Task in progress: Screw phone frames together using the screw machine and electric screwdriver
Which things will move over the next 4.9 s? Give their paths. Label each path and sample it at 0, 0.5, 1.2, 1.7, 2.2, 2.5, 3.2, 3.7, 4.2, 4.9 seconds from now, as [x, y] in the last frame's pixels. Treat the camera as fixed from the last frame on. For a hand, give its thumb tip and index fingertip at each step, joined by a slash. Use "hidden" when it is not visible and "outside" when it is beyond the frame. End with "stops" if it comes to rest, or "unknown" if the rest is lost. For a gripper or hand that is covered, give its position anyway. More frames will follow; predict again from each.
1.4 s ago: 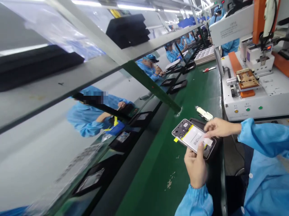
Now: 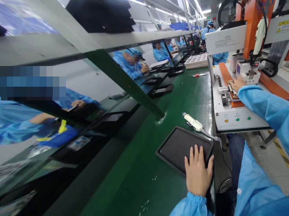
phone frame with white battery: [236, 89] [232, 77] stops
right hand: [230, 83]/[234, 82] [243, 109]/[245, 109] [246, 121]/[253, 126] [247, 117]/[252, 124] stops

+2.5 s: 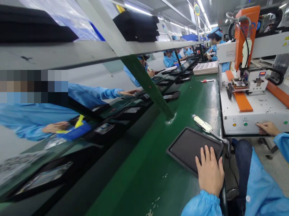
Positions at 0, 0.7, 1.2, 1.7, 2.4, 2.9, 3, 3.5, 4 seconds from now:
phone frame with white battery: hidden hidden hidden hidden [282, 86] [287, 85] [288, 85] [243, 108] [190, 150]
left hand: [218, 158]/[212, 148] [216, 156]/[209, 146] [216, 156]/[209, 146] [215, 156]/[208, 147] [213, 156]/[206, 147] [212, 156]/[207, 147] [212, 155]/[207, 147] [228, 138]/[221, 131] [194, 149]/[190, 141]

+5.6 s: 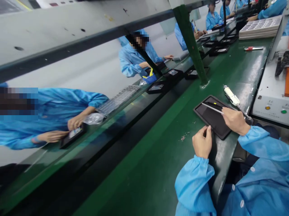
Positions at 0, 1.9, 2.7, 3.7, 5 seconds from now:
black rectangular tray: hidden hidden [187, 78] [226, 125] [222, 124]
phone frame with white battery: hidden hidden [188, 74] [221, 120] outside
left hand: [211, 126]/[211, 127] outside [198, 81]/[199, 81] [238, 147]/[237, 149] [254, 122]/[250, 109]

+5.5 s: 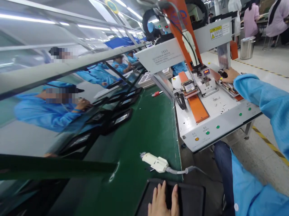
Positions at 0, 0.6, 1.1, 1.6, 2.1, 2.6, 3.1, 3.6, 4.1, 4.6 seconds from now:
left hand: [172, 192]/[166, 182] [174, 190]/[166, 182] [177, 190]/[168, 180] [178, 188]/[170, 179] [176, 190]/[170, 179] [174, 190]/[167, 180] stops
right hand: [221, 79]/[228, 76] [225, 81]/[227, 81] [240, 114]/[245, 118] [241, 113]/[244, 119] [216, 152]/[223, 156] [218, 151]/[223, 154] stops

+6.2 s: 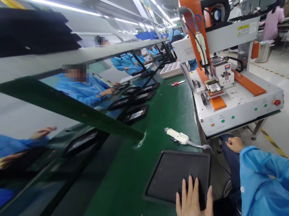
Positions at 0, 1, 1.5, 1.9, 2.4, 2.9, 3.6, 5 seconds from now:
phone frame with white battery: [214, 88] [214, 88] [214, 88] [214, 88] [214, 88] [215, 91] [216, 83] [170, 175]
right hand: [227, 142]/[230, 145] [225, 137]/[229, 139] [224, 138]/[227, 140] [226, 140]/[229, 141] [224, 133]/[226, 132] [209, 94]/[214, 92] [215, 88]/[222, 88] [187, 170]/[188, 169]

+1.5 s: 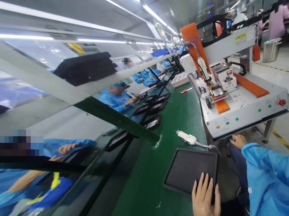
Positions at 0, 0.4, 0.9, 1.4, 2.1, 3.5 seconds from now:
phone frame with white battery: [217, 92] [217, 92] [217, 92] [218, 95] [218, 88] [180, 167]
left hand: [213, 188]/[214, 180] [214, 188]/[214, 181] [214, 189]/[215, 180] [214, 189]/[215, 180] [217, 189]/[217, 180] [173, 172]/[174, 166]
right hand: [231, 140]/[234, 141] [232, 141]/[236, 142] [229, 134]/[231, 133] [213, 98]/[217, 96] [217, 92]/[224, 91] [194, 163]/[196, 164]

